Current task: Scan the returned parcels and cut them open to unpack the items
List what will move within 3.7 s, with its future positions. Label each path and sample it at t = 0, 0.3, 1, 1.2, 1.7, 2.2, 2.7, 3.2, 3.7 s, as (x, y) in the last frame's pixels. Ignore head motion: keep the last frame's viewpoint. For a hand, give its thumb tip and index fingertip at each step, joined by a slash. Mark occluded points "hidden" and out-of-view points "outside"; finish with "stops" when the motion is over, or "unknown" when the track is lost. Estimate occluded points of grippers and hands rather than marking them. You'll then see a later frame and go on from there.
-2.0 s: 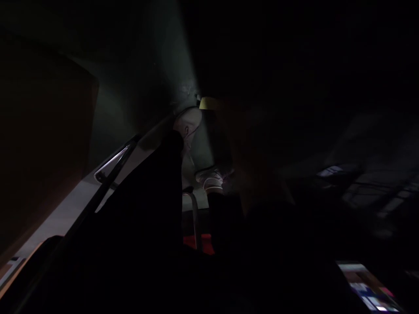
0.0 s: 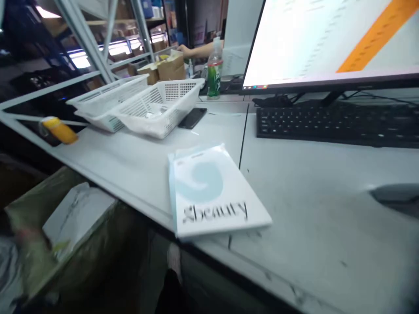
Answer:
light blue and white product box: (213, 192) (213, 192) (213, 192) (213, 192) (201, 200) (197, 197) (190, 193) (187, 173) (187, 176)
grey barcode scanner: (399, 199) (399, 199) (399, 199) (399, 199) (399, 199) (399, 199) outside (312, 273) (313, 312)

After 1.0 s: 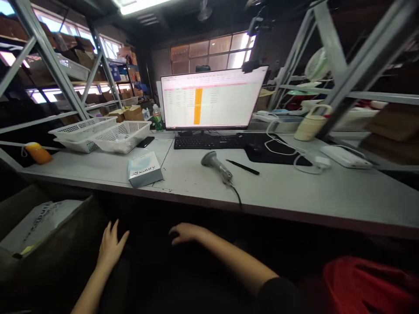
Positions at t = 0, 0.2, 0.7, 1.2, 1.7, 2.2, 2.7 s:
light blue and white product box: (145, 169) (145, 169) (145, 175) (142, 170) (137, 163) (137, 158) (136, 157)
grey barcode scanner: (215, 165) (215, 165) (215, 165) (215, 165) (222, 168) (182, 191) (177, 197)
left hand: (127, 229)/(118, 220) (144, 194)/(133, 180) (158, 178)/(155, 168) unknown
right hand: (171, 248)/(168, 237) (182, 230)/(172, 217) (229, 185)/(224, 179) (238, 179)/(231, 179) (212, 169)/(217, 158) (174, 190)/(176, 184) (169, 199)/(170, 184)

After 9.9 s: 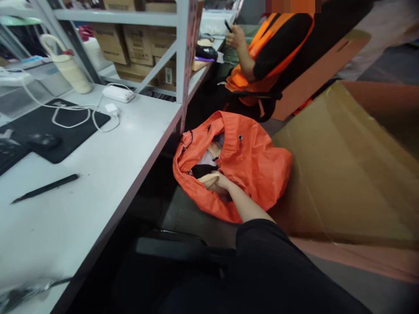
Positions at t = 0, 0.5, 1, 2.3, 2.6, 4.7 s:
grey barcode scanner: (20, 295) (20, 295) (20, 295) hidden hidden outside

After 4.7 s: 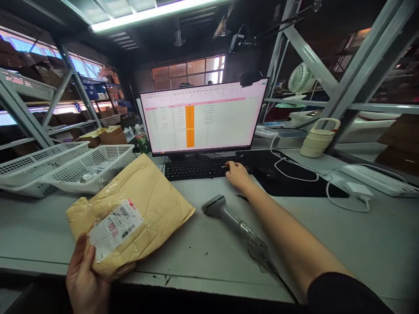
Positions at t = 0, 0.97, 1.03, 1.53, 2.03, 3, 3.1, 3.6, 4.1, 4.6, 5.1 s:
black utility knife: (242, 197) (251, 196) (251, 196) (224, 209) (250, 208) (202, 234) (201, 240) (230, 254) (239, 205) (208, 224) (204, 239)
tan padded mailer: (131, 218) (129, 212) (130, 213) (130, 218) (160, 242) (175, 251) (170, 255) (150, 226) (170, 247) (178, 279) (180, 306)
left hand: (97, 242)/(84, 233) (91, 259)/(84, 249) (91, 259)/(86, 248) (94, 270)/(90, 256) (129, 299)/(128, 279) (135, 273)/(124, 242) (122, 278)/(111, 239) (108, 257)/(66, 231) (65, 234)/(95, 218) (148, 235)/(140, 203) (161, 220)/(176, 198)

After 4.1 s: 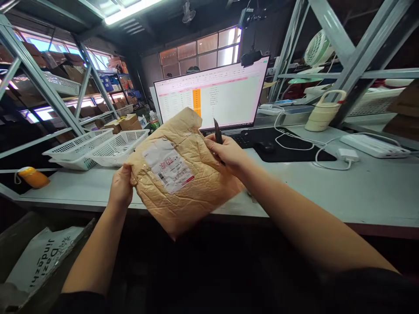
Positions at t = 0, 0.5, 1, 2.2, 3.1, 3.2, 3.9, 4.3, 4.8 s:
black utility knife: (218, 138) (208, 168) (205, 177) (200, 178) (208, 171) (205, 169) (212, 166) (211, 171) (211, 171)
tan padded mailer: (183, 173) (189, 203) (190, 214) (202, 223) (203, 227) (204, 226) (200, 223) (200, 230) (214, 228)
left hand: (129, 163)/(139, 163) (169, 180)/(162, 162) (177, 171)/(187, 158) (176, 189)/(181, 187) (180, 184)/(182, 187) (181, 184)/(182, 188) (176, 186)/(180, 189) (178, 187)/(178, 191) (171, 198)/(174, 196)
right hand: (200, 142)/(204, 146) (198, 171)/(198, 175) (196, 179)/(197, 182) (195, 185)/(198, 188) (200, 178)/(199, 186) (197, 178)/(197, 186) (213, 166)/(209, 163) (185, 192)/(185, 186) (187, 188)/(193, 190)

